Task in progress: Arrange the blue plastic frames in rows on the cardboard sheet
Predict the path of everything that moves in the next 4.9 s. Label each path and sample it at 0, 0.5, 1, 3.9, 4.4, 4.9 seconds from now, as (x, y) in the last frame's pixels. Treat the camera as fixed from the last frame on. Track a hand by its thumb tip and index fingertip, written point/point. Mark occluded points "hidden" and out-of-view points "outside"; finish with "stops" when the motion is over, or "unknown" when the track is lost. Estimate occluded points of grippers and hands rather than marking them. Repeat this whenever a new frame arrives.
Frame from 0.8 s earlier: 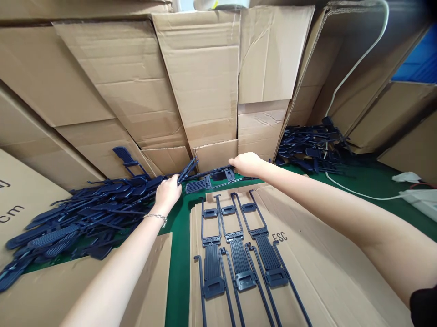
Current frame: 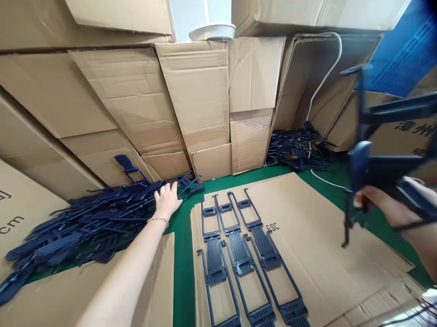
bunch of blue plastic frames: (303, 213) outside (394, 284) hidden hidden hidden
blue plastic frame: hidden hidden (302, 227) (317, 223) (285, 222) (276, 216)
left hand: (179, 198)/(175, 183) (177, 205)/(170, 186) (227, 206)/(218, 183) unknown

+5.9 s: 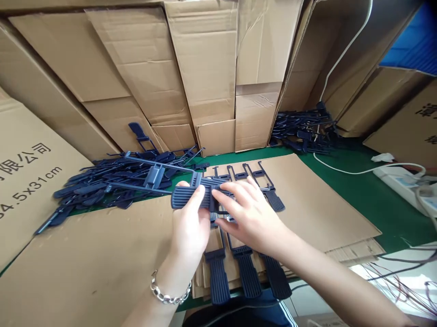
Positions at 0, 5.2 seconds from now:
blue plastic frame: (203, 194) (290, 238)
right hand: (221, 217)/(216, 193) (294, 250)/(294, 223)

